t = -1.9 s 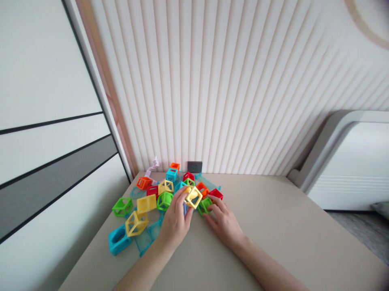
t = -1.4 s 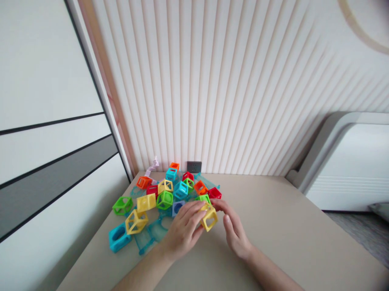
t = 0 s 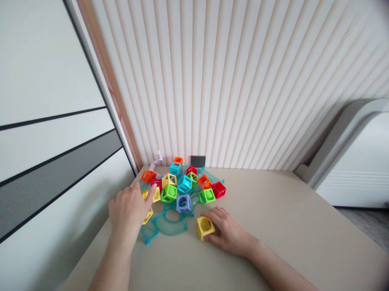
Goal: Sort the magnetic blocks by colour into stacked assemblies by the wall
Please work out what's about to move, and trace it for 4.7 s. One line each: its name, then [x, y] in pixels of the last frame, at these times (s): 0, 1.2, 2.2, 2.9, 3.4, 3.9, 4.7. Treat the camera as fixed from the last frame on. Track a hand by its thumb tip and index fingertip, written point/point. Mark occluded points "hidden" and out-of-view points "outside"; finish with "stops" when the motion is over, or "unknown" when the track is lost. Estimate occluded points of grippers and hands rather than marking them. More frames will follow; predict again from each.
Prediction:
yellow magnetic cube: [205, 228] [215, 226] [221, 210] [215, 214] [220, 214] [220, 206] [220, 206]
yellow magnetic cube: [153, 194] [206, 219] [202, 218] [198, 212] [201, 215] [206, 225] [202, 219]
left hand: [153, 185]/[139, 189] [208, 225]/[215, 216] [205, 217]/[205, 201] [195, 202]/[200, 196] [208, 220]/[203, 194] [215, 233]/[208, 198] [210, 223]/[206, 205]
right hand: [204, 237]/[200, 218] [213, 234]/[210, 208] [223, 215]/[221, 195] [218, 222]/[214, 201] [224, 212]/[222, 201] [221, 216]/[222, 198] [223, 213]/[222, 198]

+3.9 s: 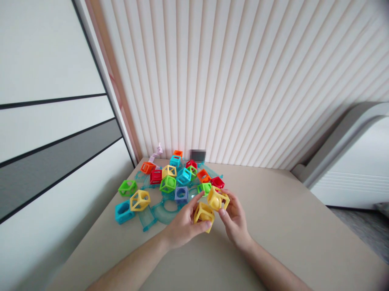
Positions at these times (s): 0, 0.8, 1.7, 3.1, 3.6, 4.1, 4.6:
left hand: [212, 224]/[207, 192] [209, 215]/[205, 198] [209, 216]/[205, 197] [209, 214]/[205, 199] [210, 218]/[204, 192] [211, 223]/[200, 185] [186, 196]/[186, 178]
right hand: [220, 209]/[221, 192] [222, 206]/[221, 191] [222, 206]/[221, 189] [221, 205]/[219, 185] [211, 212]/[219, 186] [213, 215]/[220, 185] [214, 211]/[222, 185]

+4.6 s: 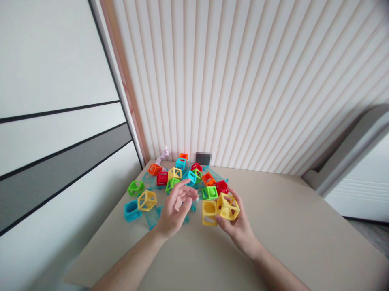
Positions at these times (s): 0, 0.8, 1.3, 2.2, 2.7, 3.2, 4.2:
yellow magnetic cube: [228, 207] [226, 210] [225, 209] [224, 207] [224, 209] [223, 209] [213, 193]
yellow magnetic cube: [210, 213] [209, 216] [208, 216] [212, 222] [212, 228] [215, 230] [223, 218]
yellow magnetic cube: [147, 200] [149, 195] [151, 188] [203, 203] [208, 205] [207, 207] [199, 195]
left hand: [191, 198]/[191, 181] [151, 196]/[149, 190] [153, 191]/[150, 175] [201, 206]/[203, 195] [205, 206]/[204, 195] [205, 204]/[206, 198] [194, 190]/[199, 191]
right hand: [218, 215]/[227, 189] [216, 217]/[223, 193] [215, 217]/[223, 193] [218, 215]/[227, 187] [218, 219]/[224, 187] [218, 218]/[225, 185] [227, 200]/[217, 204]

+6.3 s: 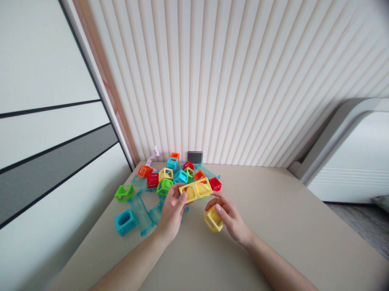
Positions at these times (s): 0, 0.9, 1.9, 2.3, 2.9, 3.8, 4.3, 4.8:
yellow magnetic cube: [203, 188] [218, 193] [216, 195] [216, 195] [216, 196] [164, 161] [149, 159] [150, 161]
yellow magnetic cube: [215, 218] [211, 217] [199, 209] [199, 209] [200, 213] [162, 182] [151, 176] [153, 177]
yellow magnetic cube: [188, 193] [205, 199] [201, 192] [201, 192] [201, 195] [148, 172] [139, 169] [141, 172]
left hand: [185, 192]/[184, 185] [205, 212]/[197, 186] [197, 201]/[195, 196] [195, 201]/[197, 198] [199, 202]/[202, 191] [151, 181]/[149, 169] [140, 174]/[147, 170] [143, 177]/[149, 169]
right hand: [216, 204]/[208, 194] [212, 205]/[216, 186] [214, 202]/[215, 197] [214, 202]/[215, 195] [215, 205]/[216, 197] [208, 193]/[206, 186] [160, 171]/[167, 168] [167, 167]/[170, 173]

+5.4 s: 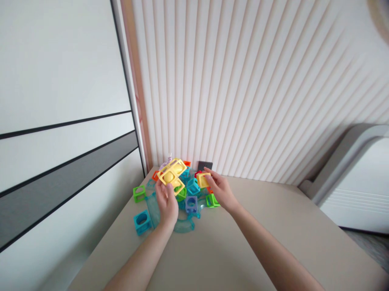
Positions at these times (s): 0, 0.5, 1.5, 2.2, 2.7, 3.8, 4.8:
yellow magnetic cube: [177, 167] [223, 199] [218, 204] [220, 206] [221, 207] [219, 201] [215, 201]
yellow magnetic cube: [176, 186] [213, 218] [205, 221] [206, 223] [207, 223] [206, 219] [203, 221]
yellow magnetic cube: [167, 176] [208, 201] [203, 204] [205, 205] [206, 205] [205, 201] [200, 203]
yellow magnetic cube: [204, 180] [229, 215] [221, 221] [221, 223] [222, 223] [223, 218] [219, 218]
left hand: [170, 183]/[166, 176] [209, 208]/[207, 195] [217, 213]/[208, 198] [218, 215]/[209, 195] [218, 215]/[210, 194] [201, 198]/[214, 202] [208, 202]/[204, 197]
right hand: [206, 174]/[202, 168] [231, 208]/[229, 194] [224, 214]/[225, 197] [224, 215]/[220, 198] unknown

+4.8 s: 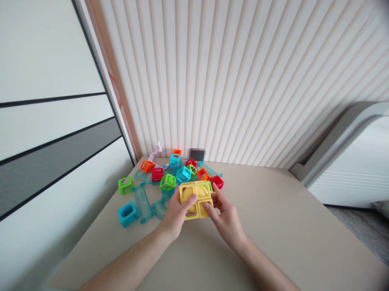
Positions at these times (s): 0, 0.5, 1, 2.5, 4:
yellow magnetic cube: [203, 190] [197, 185] [204, 189] [199, 186] [208, 195]
yellow magnetic cube: [205, 208] [211, 201] hidden [204, 204] [208, 213]
left hand: [196, 192]/[193, 186] [194, 187]/[193, 184] [195, 192]/[203, 192] [194, 193]/[191, 184] [206, 207]/[197, 184]
right hand: [205, 202]/[210, 182] [211, 206]/[212, 195] unknown

